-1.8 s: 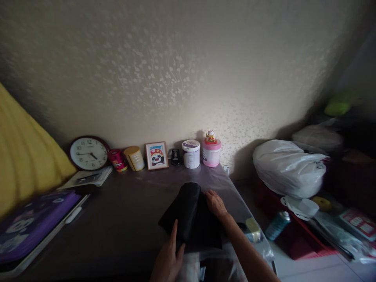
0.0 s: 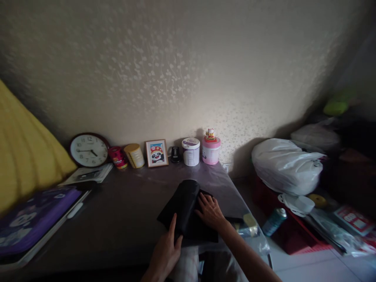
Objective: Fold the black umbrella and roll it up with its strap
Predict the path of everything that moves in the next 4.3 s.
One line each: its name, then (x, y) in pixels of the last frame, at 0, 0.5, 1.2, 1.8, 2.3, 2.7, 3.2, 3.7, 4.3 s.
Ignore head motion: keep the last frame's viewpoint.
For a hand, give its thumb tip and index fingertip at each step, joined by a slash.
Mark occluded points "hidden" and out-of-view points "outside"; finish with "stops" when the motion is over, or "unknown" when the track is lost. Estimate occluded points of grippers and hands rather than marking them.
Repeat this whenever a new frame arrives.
right hand: (196, 211)/(197, 197) (204, 223)/(201, 216) (205, 203)/(206, 196) (184, 198)/(186, 188) (181, 199)/(180, 193) (184, 206)/(180, 205) (182, 201)/(178, 201) (214, 192)/(211, 190) (205, 203)/(199, 203)

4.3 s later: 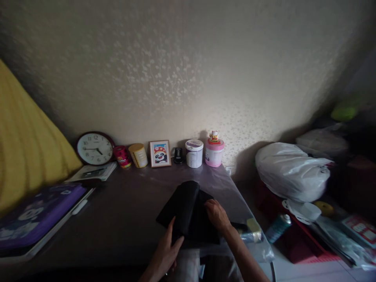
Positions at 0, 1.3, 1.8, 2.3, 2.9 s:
right hand: (208, 206)/(202, 206) (205, 221)/(201, 224) (211, 205)/(211, 204) (195, 195)/(197, 189) (185, 194)/(187, 189)

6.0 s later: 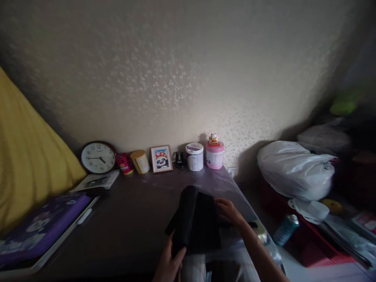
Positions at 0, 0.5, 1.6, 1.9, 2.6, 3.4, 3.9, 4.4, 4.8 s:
right hand: (215, 204)/(212, 204) (207, 214)/(207, 207) (182, 212)/(178, 213) (180, 224)/(175, 227) (187, 217)/(180, 215) (188, 201)/(183, 198) (214, 201)/(212, 199) (206, 209)/(207, 203) (198, 202)/(198, 195)

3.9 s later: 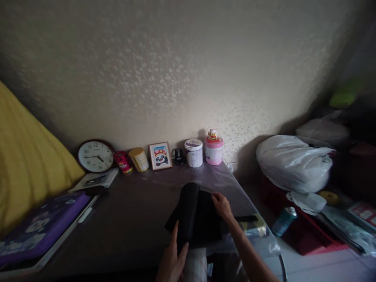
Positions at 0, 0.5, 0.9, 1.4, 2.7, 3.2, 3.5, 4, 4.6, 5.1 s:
right hand: (214, 196)/(212, 194) (206, 204)/(207, 198) (198, 198)/(198, 191) (195, 202)/(197, 195) (181, 220)/(181, 206) (180, 227)/(176, 226) (185, 232)/(176, 224) (187, 216)/(180, 215) (185, 203)/(180, 200) (212, 194)/(209, 190)

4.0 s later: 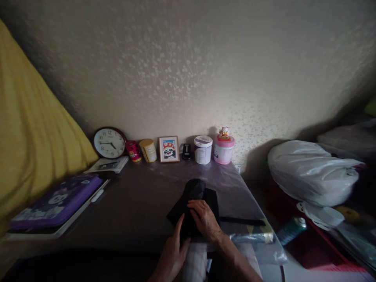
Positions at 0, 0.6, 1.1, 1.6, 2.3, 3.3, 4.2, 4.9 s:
right hand: (192, 212)/(186, 209) (191, 198)/(186, 194) (218, 194)/(216, 189) (218, 200)/(215, 197) (204, 208)/(206, 197) (184, 208)/(185, 196) (182, 221)/(176, 214) (196, 188)/(193, 183)

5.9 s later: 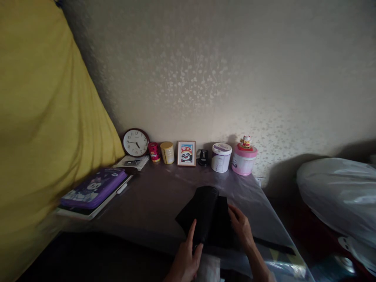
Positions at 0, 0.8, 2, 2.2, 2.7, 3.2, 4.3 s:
left hand: (202, 241)/(193, 221) (201, 242)/(194, 220) (198, 240)/(188, 222) (198, 240)/(187, 220) (198, 240)/(191, 222) (198, 240)/(193, 221) (199, 255)/(205, 230)
right hand: (229, 209)/(226, 205) (214, 212)/(215, 203) (193, 223)/(188, 219) (194, 226)/(189, 224) (199, 227)/(192, 225) (206, 202)/(202, 197) (205, 209)/(220, 203)

